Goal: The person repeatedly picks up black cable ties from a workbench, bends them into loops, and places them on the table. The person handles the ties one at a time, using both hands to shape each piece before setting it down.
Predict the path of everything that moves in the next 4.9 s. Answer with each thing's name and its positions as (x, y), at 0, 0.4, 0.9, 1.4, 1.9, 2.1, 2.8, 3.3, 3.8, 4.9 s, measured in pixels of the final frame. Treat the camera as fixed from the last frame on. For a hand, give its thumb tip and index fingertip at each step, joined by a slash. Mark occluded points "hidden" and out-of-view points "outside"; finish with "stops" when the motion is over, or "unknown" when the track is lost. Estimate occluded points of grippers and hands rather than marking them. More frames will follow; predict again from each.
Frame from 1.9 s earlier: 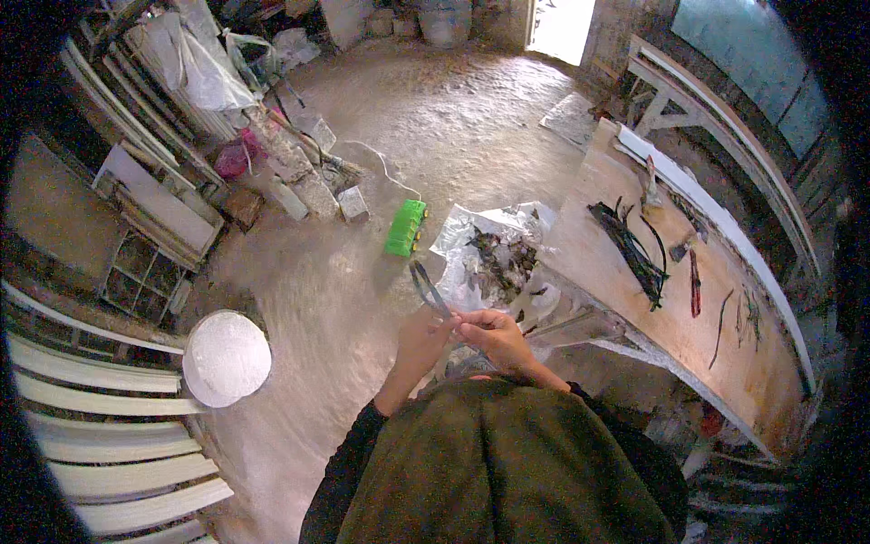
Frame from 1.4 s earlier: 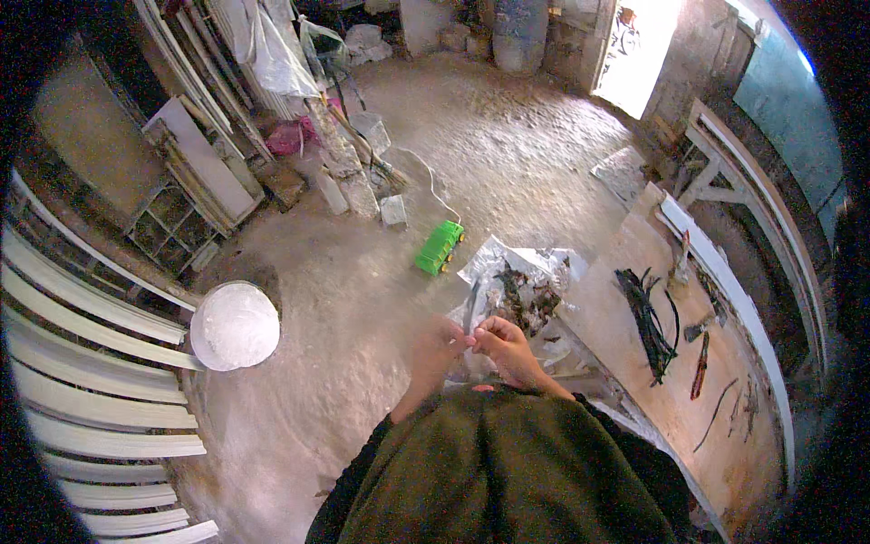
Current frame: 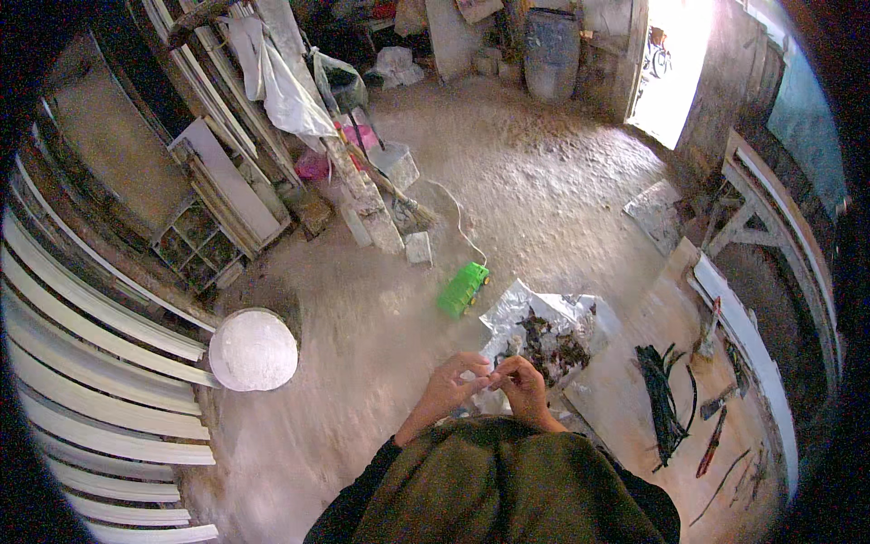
black cable tie: (495, 370) (425, 326) (376, 300) (380, 300) (442, 319) (477, 345) (460, 499) outside (491, 543) (625, 518)
left hand: (484, 380)/(485, 365) (422, 335)/(418, 321) (370, 305)/(365, 288) (377, 298)/(368, 282) (442, 315)/(445, 314) (472, 341)/(477, 339) (453, 497)/(461, 496) outside (499, 540)/(509, 536) (622, 510)/(637, 488)
right hand: (493, 377)/(498, 376) (429, 320)/(429, 323) (377, 305)/(379, 300) (382, 299)/(386, 298) (449, 314)/(447, 316) (482, 346)/(475, 345) (457, 503)/(462, 499) outside (482, 541)/(493, 541) (625, 536)/(629, 531)

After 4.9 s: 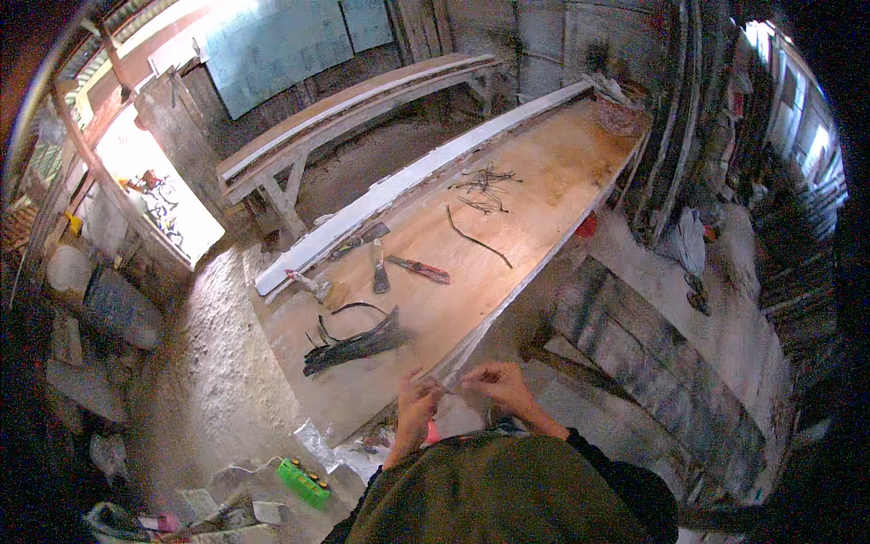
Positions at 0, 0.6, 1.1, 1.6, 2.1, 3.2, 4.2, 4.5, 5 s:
black cable tie: (450, 386) (474, 359) (460, 426) (462, 459) (442, 522) (526, 362) (558, 293) (572, 278) (501, 285)
left hand: (441, 391)/(424, 373) (457, 379)/(449, 382) (442, 422)/(440, 422) (461, 485)/(452, 484) (423, 511)/(421, 510) (507, 363)/(509, 360) (547, 287)/(544, 287) (566, 303)/(560, 303) (497, 274)/(491, 276)
right hand: (468, 384)/(466, 379) (497, 349)/(492, 344) (484, 424)/(478, 421) (466, 437)/(464, 433) (466, 535)/(461, 533) (551, 368)/(550, 365) (569, 303)/(570, 299) (574, 263)/(578, 257) (517, 306)/(514, 305)

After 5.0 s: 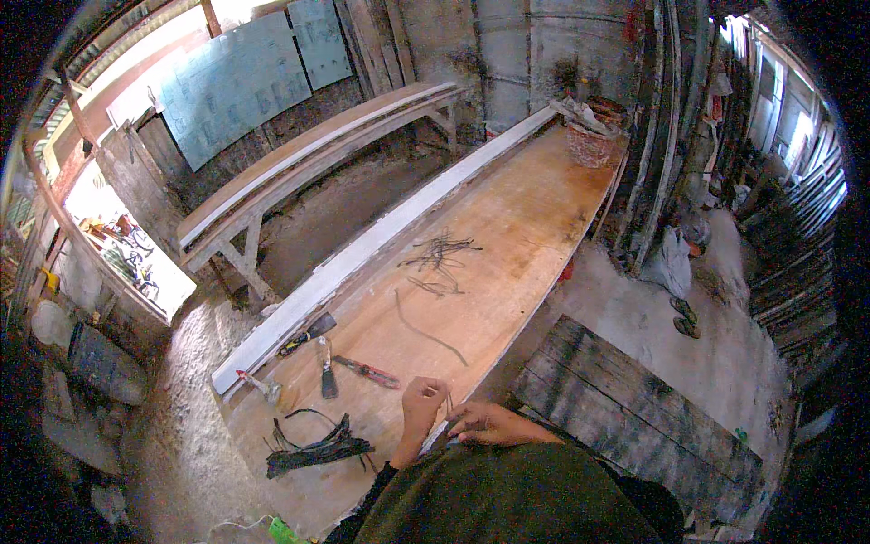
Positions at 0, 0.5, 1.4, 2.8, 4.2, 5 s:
black cable tie: (449, 407) (506, 399) (476, 397) (439, 390) (447, 277) hidden
black cable tie: (426, 335) (426, 335) (426, 335) (426, 335) (426, 335) (389, 339)
left hand: (446, 387)/(441, 388) (498, 425)/(492, 421) (467, 396)/(465, 395) (442, 416)/(444, 419) (426, 359)/(424, 357) (435, 347)/(429, 332)
right hand: (462, 438)/(460, 434) (506, 375)/(510, 370) (486, 399)/(488, 394) (432, 372)/(433, 365) (447, 312)/(448, 303) (441, 341)/(439, 340)

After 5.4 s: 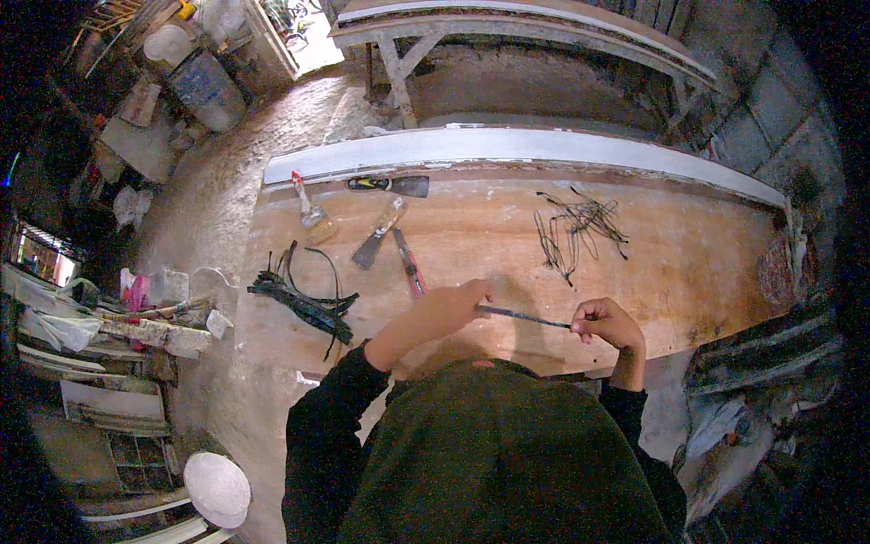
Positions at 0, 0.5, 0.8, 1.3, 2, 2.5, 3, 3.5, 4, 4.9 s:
black cable tie: (525, 317) (548, 308) (512, 305) (478, 292) (429, 328) (309, 431) (265, 502) (244, 489) (218, 444) (173, 411)
left hand: (483, 315)/(485, 298) (481, 329)/(478, 326) (462, 345)/(461, 348) (455, 329)/(457, 326) (439, 369)/(439, 363) (333, 443)/(339, 445) (290, 502)/(294, 502) (257, 480)/(259, 479) (235, 442)/(235, 443) (185, 429)/(188, 427)
right hand: (573, 328)/(577, 331) (625, 301)/(617, 292) (579, 274)/(574, 260) (471, 326)/(470, 324) (438, 357)/(442, 352) (349, 446)/(348, 440) (301, 505)/(299, 500) (265, 472)/(266, 472) (234, 434)/(237, 435) (184, 425)/(185, 424)

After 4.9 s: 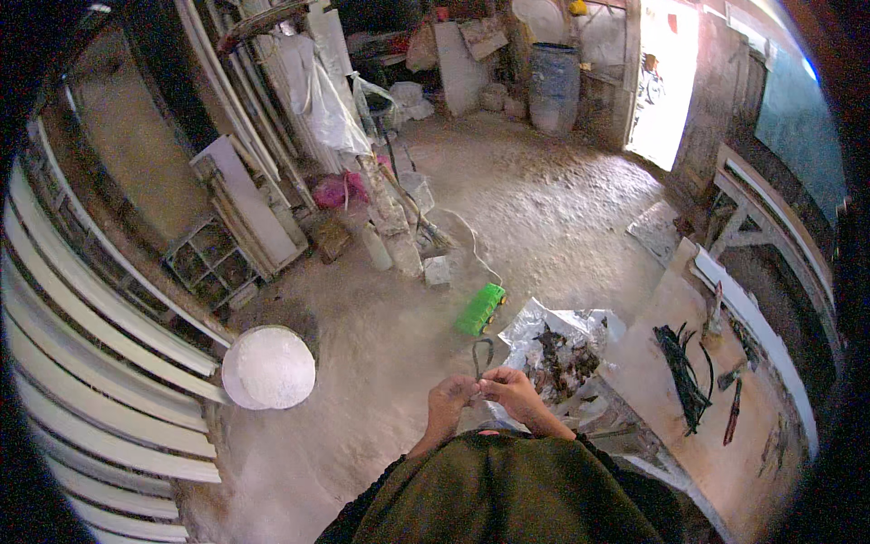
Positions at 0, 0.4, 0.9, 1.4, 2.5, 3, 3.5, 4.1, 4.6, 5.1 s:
black cable tie: (483, 355) (464, 348) (480, 363) (573, 369) (609, 383) (608, 405) (579, 453) (584, 492) (658, 524) (735, 492)
left hand: (475, 385)/(474, 384) (448, 376)/(451, 376) (474, 374)/(474, 373) (570, 382)/(563, 351) (606, 384)/(602, 380) (610, 408)/(607, 402) (587, 456)/(584, 451) (583, 494)/(584, 488) (657, 517)/(651, 514) (739, 488)/(739, 482)
right hand: (485, 382)/(482, 381) (459, 377)/(458, 371) (479, 376)/(481, 372) (580, 367)/(577, 371) (617, 383)/(610, 385) (618, 405)/(612, 404) (591, 459)/(591, 455) (592, 502)/(591, 494) (675, 526)/(681, 520) (732, 498)/(732, 496)

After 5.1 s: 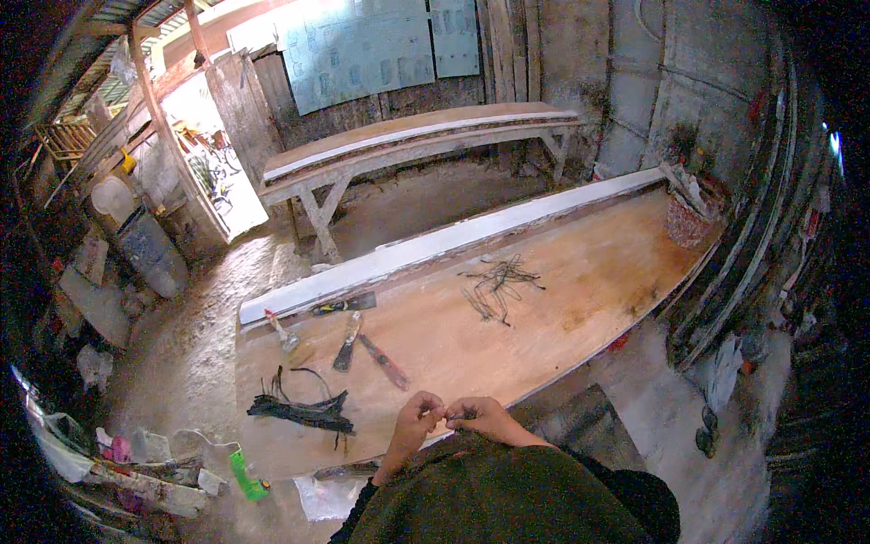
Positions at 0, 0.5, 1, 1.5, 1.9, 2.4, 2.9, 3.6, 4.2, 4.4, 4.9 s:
black cable tie: (446, 415) (483, 381) (474, 367) (477, 352) (443, 368) (486, 371) (441, 373) (469, 362) (458, 366) (483, 369) (459, 366)
left hand: (443, 411)/(438, 406) (469, 396)/(466, 381) (462, 365)/(452, 348) (460, 371)/(457, 363) (436, 352)/(431, 348) (477, 387)/(478, 370) (437, 360)/(432, 358) (449, 372)/(446, 371) (451, 368)/(449, 367) (475, 387)/(473, 382) (440, 361)/(435, 362)
right hand: (449, 423)/(451, 418) (497, 375)/(503, 373) (489, 371)/(486, 367) (490, 345)/(491, 339) (466, 385)/(457, 384) (489, 355)/(491, 350) (461, 392)/(456, 389) (488, 356)/(488, 352) (464, 377)/(467, 377) (480, 354)/(482, 347) (477, 373)/(476, 371)

